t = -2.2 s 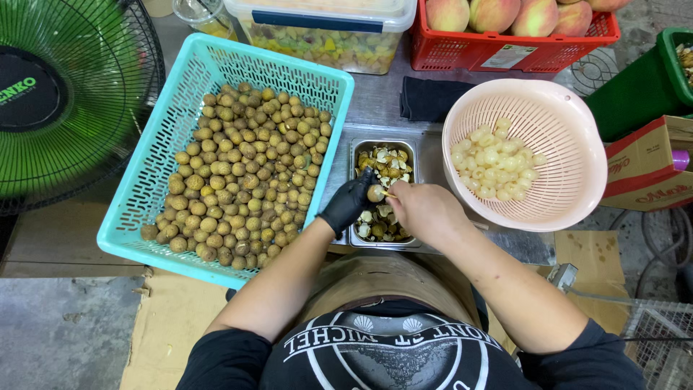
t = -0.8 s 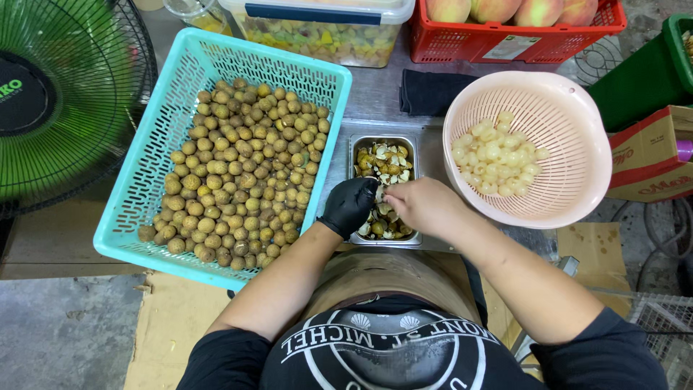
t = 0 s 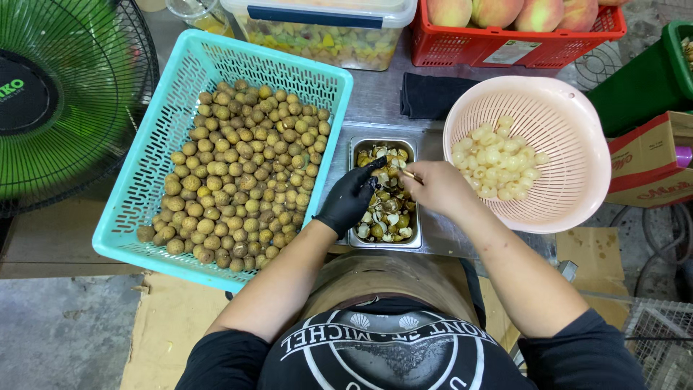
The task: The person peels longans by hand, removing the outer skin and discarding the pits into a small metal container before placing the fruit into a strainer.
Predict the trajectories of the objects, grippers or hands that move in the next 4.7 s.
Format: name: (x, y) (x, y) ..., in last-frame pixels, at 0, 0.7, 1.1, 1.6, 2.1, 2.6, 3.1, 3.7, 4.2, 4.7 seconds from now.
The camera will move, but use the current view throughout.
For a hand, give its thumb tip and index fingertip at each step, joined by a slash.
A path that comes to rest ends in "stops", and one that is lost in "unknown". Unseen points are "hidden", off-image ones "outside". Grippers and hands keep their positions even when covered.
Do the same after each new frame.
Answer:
thin metal pitting tool: (409, 174) (382, 172) (385, 172) (406, 168) (381, 178) (414, 152) (399, 175) (385, 184) (397, 187) (557, 171)
left hand: (375, 182)/(381, 160) (380, 188)/(383, 176) (387, 187)/(388, 180) (378, 184)/(385, 160) (379, 186)/(383, 173) (370, 169)/(382, 157) (381, 181)/(383, 170) (368, 176)/(373, 167) (374, 179)/(382, 174) (317, 139)/(326, 131)
right hand: (402, 186)/(404, 177) (387, 189)/(397, 182) (392, 182)/(402, 181) (396, 178)/(397, 168) (388, 186)/(391, 184) (401, 164)/(399, 163) (395, 187)/(396, 164) (383, 193)/(385, 180) (392, 196)/(393, 183) (533, 176)/(548, 164)

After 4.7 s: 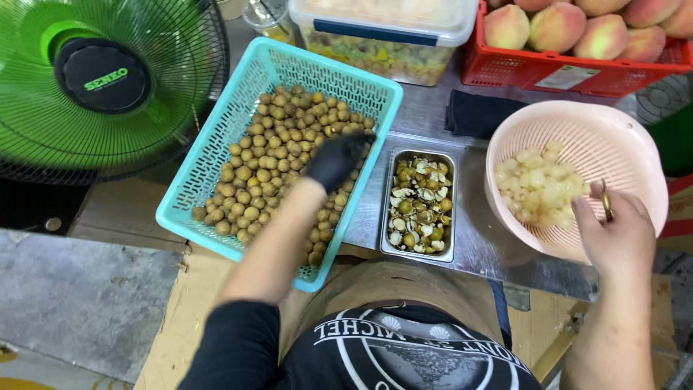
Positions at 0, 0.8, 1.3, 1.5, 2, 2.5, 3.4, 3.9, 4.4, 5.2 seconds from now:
thin metal pitting tool: (606, 202) (524, 235) (404, 192) (412, 194) (411, 224) (496, 266) (413, 195) (408, 196) (404, 198) (404, 204)
longan: hidden (324, 106) (377, 164) (388, 177) (397, 204) (400, 203) (401, 185) (400, 192) (394, 197) (400, 202)
left hand: (360, 146)/(369, 140) (324, 112)/(321, 100) (374, 165)/(384, 159) (379, 176)/(395, 163) (387, 205)/(398, 194) (393, 204)/(400, 194) (397, 195)/(400, 170) (394, 194)/(400, 182) (388, 193)/(393, 182) (397, 187)/(396, 203)
right hand: (579, 205)/(597, 194) (507, 240)/(514, 225) (416, 210)/(402, 186) (418, 207)/(408, 174) (419, 236)/(399, 204) (416, 231)/(400, 207) (420, 207)/(415, 201) (411, 204)/(415, 200) (407, 201)/(414, 199) (410, 207)/(407, 215)

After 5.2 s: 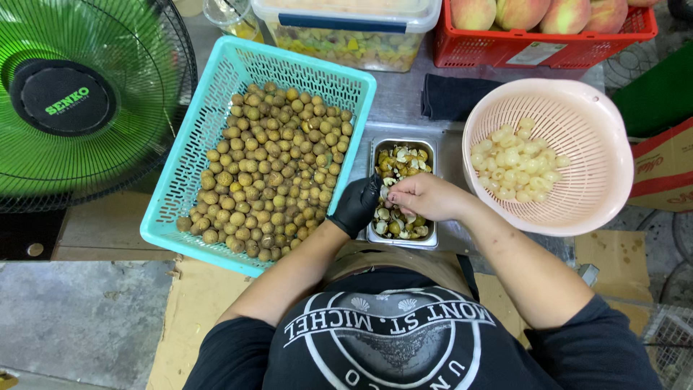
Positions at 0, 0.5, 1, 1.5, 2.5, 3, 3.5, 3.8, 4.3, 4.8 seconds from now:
thin metal pitting tool: (388, 195) (392, 187) (399, 177) (420, 177) (565, 159) (478, 179) (375, 176) (376, 180) (482, 199) (465, 206)
longan: (383, 193) (378, 182) (386, 177) (409, 172) hidden hidden hidden hidden hidden hidden
longan: hidden hidden hidden hidden hidden (261, 109) (342, 155) (356, 167) (368, 170) (368, 173)
left hand: (379, 179)/(381, 194) (366, 170)/(384, 186) (381, 186)/(384, 172) (366, 163)/(373, 155) (285, 115)/(287, 106) (265, 117)/(256, 104) (337, 154)/(351, 146) (348, 166)/(359, 153) (358, 175)/(367, 157) (360, 175)/(369, 162)
right hand: (393, 197)/(392, 206) (400, 190)/(394, 202) (390, 182)/(393, 175) (406, 178)/(408, 175) (547, 161)/(554, 147) (486, 189)/(479, 175) (384, 186)/(367, 164) (383, 188)/(366, 159) (388, 186)/(367, 160) (381, 185)/(364, 164)

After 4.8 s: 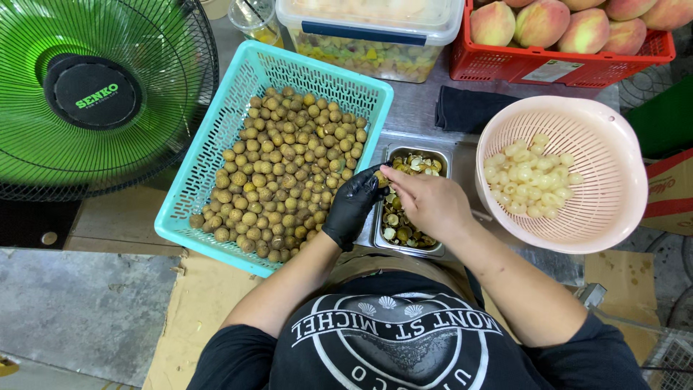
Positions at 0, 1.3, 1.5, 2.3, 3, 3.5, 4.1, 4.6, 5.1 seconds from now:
thin metal pitting tool: (481, 216) (400, 184) (401, 188) (398, 195) (486, 215) (487, 217) (402, 207) (398, 200) (421, 182)
longan: (382, 178) (383, 176) (385, 178) (388, 192) (386, 206) (385, 205) (394, 207) (386, 200) (396, 194)
left hand: (374, 179)/(383, 166) (383, 186)/(384, 164) (385, 187)/(388, 166) (383, 190)/(391, 192) (384, 183)/(393, 209) (381, 187)/(386, 210) (388, 189)/(399, 214) (383, 180)/(391, 211) (392, 201)/(397, 183)
right hand: (396, 190)/(382, 168) (408, 194)/(405, 190) (407, 195)/(403, 192) (401, 199)/(411, 202) (404, 212)/(407, 210) (402, 214)/(397, 202) (407, 210)/(405, 216) (403, 203)/(400, 218) (413, 187)/(415, 192)

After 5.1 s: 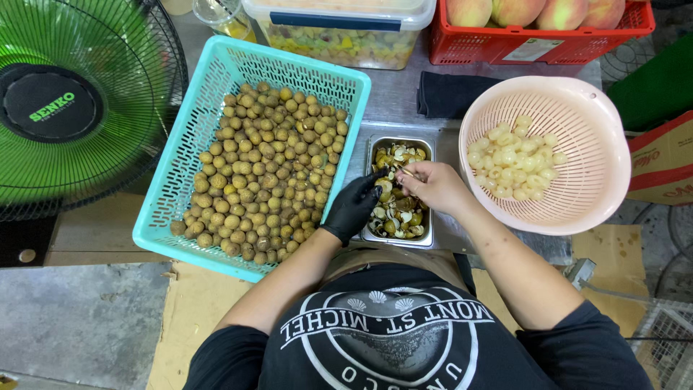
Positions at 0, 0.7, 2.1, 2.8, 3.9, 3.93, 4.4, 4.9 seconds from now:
thin metal pitting tool: (408, 173) (405, 172) hidden (380, 184) (396, 163) (401, 158) (390, 177) (385, 183)
longan: hidden hidden hidden (353, 162) (380, 191) (379, 191) (373, 167) (379, 178)
left hand: (380, 194)/(384, 175) (366, 176)/(373, 163) (319, 142)/(330, 134) (341, 168)/(353, 143) (374, 183)/(382, 185) (374, 183)/(383, 183) (368, 174)/(371, 154) (373, 181)/(376, 169)
right hand: (401, 179)/(403, 184) (397, 182)/(395, 183) (521, 161)/(542, 139) (393, 197)/(378, 176) (395, 172)/(382, 160) (399, 168)/(389, 157) (398, 185)/(393, 180) (389, 189)/(388, 183)

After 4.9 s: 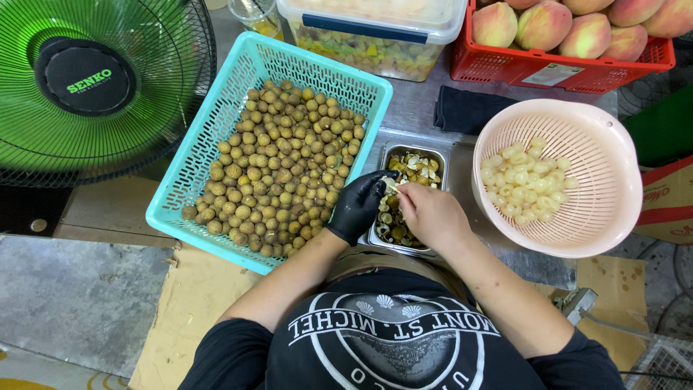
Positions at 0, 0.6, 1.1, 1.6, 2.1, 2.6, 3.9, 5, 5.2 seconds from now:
thin metal pitting tool: (396, 190) (397, 201) (483, 226) (391, 201) (398, 202) (401, 198) (411, 212) (588, 162) hidden
longan: (389, 185) (387, 199) (389, 201) (384, 197) (389, 196) (389, 193) (405, 212) (568, 167) hidden
left hand: (383, 188)/(386, 176) (386, 200)/(389, 190) (383, 186)/(378, 212) (372, 182)/(391, 192) (382, 185)/(398, 204) (385, 189)/(400, 186) (401, 207)/(413, 202) (288, 194)/(290, 191) (228, 223)/(224, 224)
right hand: (399, 196)/(399, 190) (399, 208)/(407, 206) (402, 210)/(404, 202) (395, 207)/(392, 218) (404, 206)/(395, 217) (405, 204)/(398, 212) (407, 212)/(404, 205) (567, 180)/(578, 172) (498, 199)/(502, 180)

